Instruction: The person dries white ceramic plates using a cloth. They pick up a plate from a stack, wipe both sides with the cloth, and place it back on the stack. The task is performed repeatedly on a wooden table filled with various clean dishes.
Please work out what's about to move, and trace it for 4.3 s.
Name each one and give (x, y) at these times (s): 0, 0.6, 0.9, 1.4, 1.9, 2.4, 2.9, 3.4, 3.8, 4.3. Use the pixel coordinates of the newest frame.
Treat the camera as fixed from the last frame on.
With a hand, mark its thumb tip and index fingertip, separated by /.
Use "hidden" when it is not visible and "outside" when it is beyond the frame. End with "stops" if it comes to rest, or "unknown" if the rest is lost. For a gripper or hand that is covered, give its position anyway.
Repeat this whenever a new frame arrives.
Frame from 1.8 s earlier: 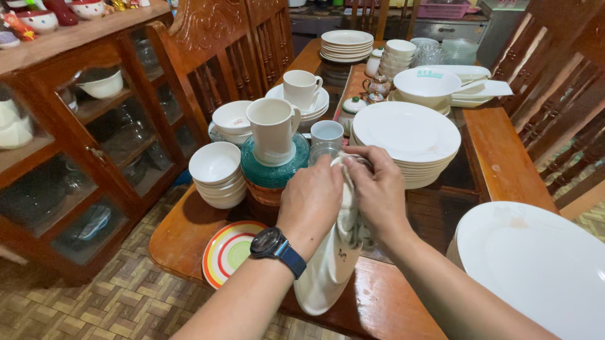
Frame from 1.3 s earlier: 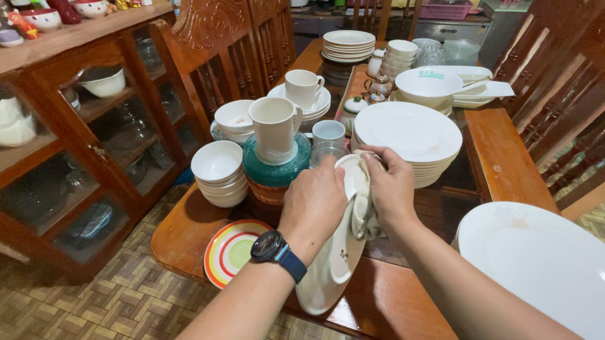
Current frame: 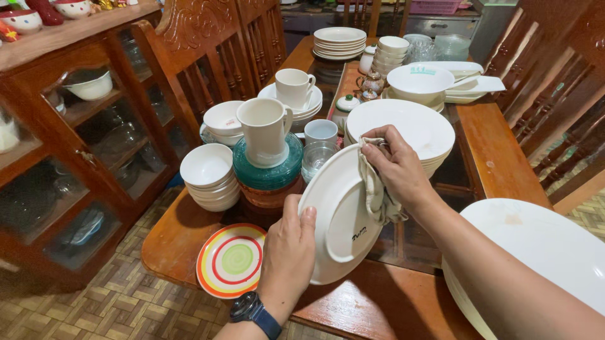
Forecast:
white ceramic plate: (341, 213) (328, 237) (326, 242) (323, 243) (321, 249) (324, 246) (325, 246) (324, 245) (330, 240) (339, 212)
off-white drying cloth: (377, 185) (359, 215) (350, 215) (350, 213) (341, 225) (349, 220) (352, 214) (346, 213) (373, 222) (380, 190)
left hand: (310, 206)/(306, 207) (335, 164)/(327, 179) (330, 163)/(325, 179) (335, 153)/(324, 186) (339, 154)/(324, 187) (343, 159)/(326, 186) (344, 159)/(329, 183) (340, 166)/(326, 184) (327, 172)/(320, 185) (312, 198)/(310, 200)
right hand: (365, 148)/(365, 142) (369, 164)/(369, 168) (356, 165)/(356, 166) (352, 163)/(357, 160) (341, 182)/(345, 174) (349, 171)/(352, 165) (356, 162)/(355, 154) (348, 168)/(341, 156) (366, 176)/(363, 173) (370, 147)/(371, 141)

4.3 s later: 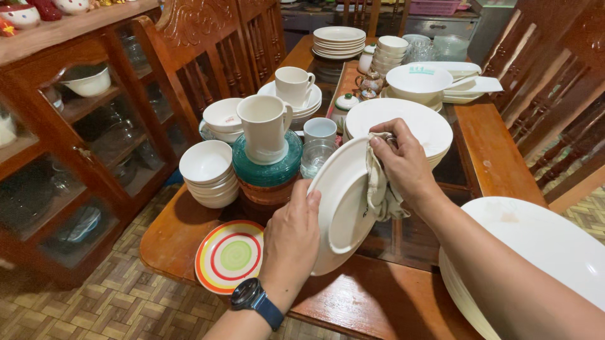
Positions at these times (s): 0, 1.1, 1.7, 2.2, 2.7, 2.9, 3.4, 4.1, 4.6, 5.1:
white ceramic plate: (341, 206) (330, 231) (328, 230) (325, 233) (327, 231) (331, 229) (331, 231) stops
off-white drying cloth: (382, 184) (357, 199) (355, 202) (347, 205) (354, 223) (363, 216) (359, 220) (358, 203) (357, 199) (353, 195)
left hand: (315, 191)/(312, 193) (342, 156)/(332, 172) (336, 158)/(327, 172) (337, 156)/(327, 171) (338, 156)/(328, 171) (340, 158)/(329, 172) (339, 158)/(328, 173) (341, 170)/(326, 172) stops
right hand: (372, 141)/(373, 135) (358, 153)/(354, 146) (362, 153)/(357, 145) (348, 159)/(344, 147) (352, 181)/(355, 171) (366, 171)/(369, 166) (364, 173)/(365, 172) (360, 159)/(362, 154) (356, 151)/(353, 145) (345, 154)/(340, 150)

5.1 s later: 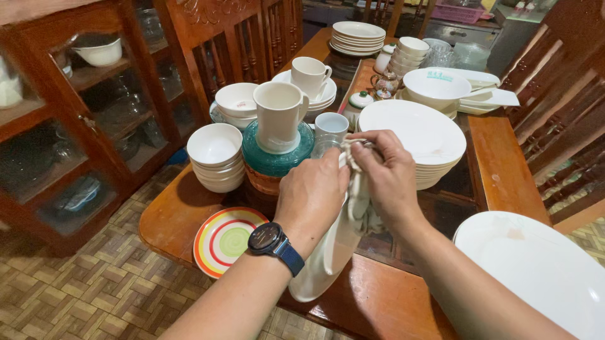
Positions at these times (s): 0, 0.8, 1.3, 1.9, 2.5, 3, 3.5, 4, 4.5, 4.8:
white ceramic plate: (333, 229) (336, 224) (346, 199) (333, 216) (331, 226) (327, 217) (330, 215) (329, 216) (327, 223) (329, 226)
off-white drying cloth: (360, 192) (386, 206) (394, 177) (364, 193) (348, 194) (342, 209) (353, 205) (349, 203) (343, 197) (347, 195)
left hand: (347, 167)/(334, 168) (337, 176)/(326, 176) (317, 205)/(309, 203) (339, 162)/(331, 165) (352, 151)/(339, 167) (339, 156)/(325, 165) (325, 150)/(319, 168) (326, 151)/(321, 166) (333, 149)/(327, 164) (338, 151)/(328, 167)
right hand: (357, 150)/(352, 145) (382, 158)/(376, 157) (371, 135)/(367, 129) (347, 151)/(343, 143) (357, 159)/(356, 145) (349, 169)/(352, 164) (361, 157)/(363, 155) (355, 154)/(360, 151) (347, 157)/(353, 149) (349, 152)/(351, 143)

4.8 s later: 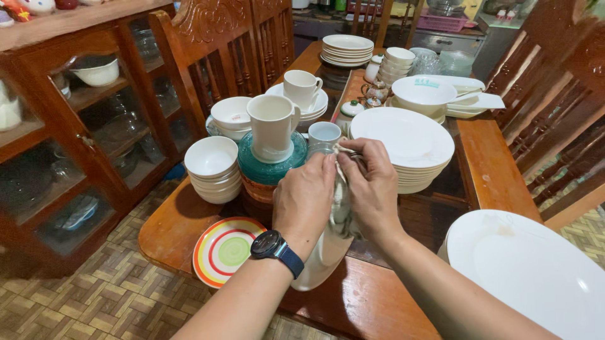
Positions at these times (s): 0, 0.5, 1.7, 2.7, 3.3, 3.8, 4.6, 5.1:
white ceramic plate: (327, 229) (335, 219) (322, 231) (320, 231) (323, 227) (323, 230) (328, 229) (335, 214)
off-white drying cloth: (343, 199) (376, 208) (344, 207) (348, 203) (355, 210) (348, 213) (365, 213) (376, 197)
left hand: (333, 157)/(325, 173) (327, 166)/(324, 181) (343, 156)/(330, 177) (340, 158)/(326, 178) (336, 158)/(324, 180) (336, 162)/(322, 180) (338, 164)/(324, 184) (320, 187)/(315, 201)
right hand: (343, 159)/(344, 149) (377, 161)/(376, 159) (356, 161)/(359, 157) (356, 157)/(353, 150) (364, 163)/(366, 159) (357, 163)/(362, 159) (365, 166)/(364, 164) (369, 151)/(371, 144)

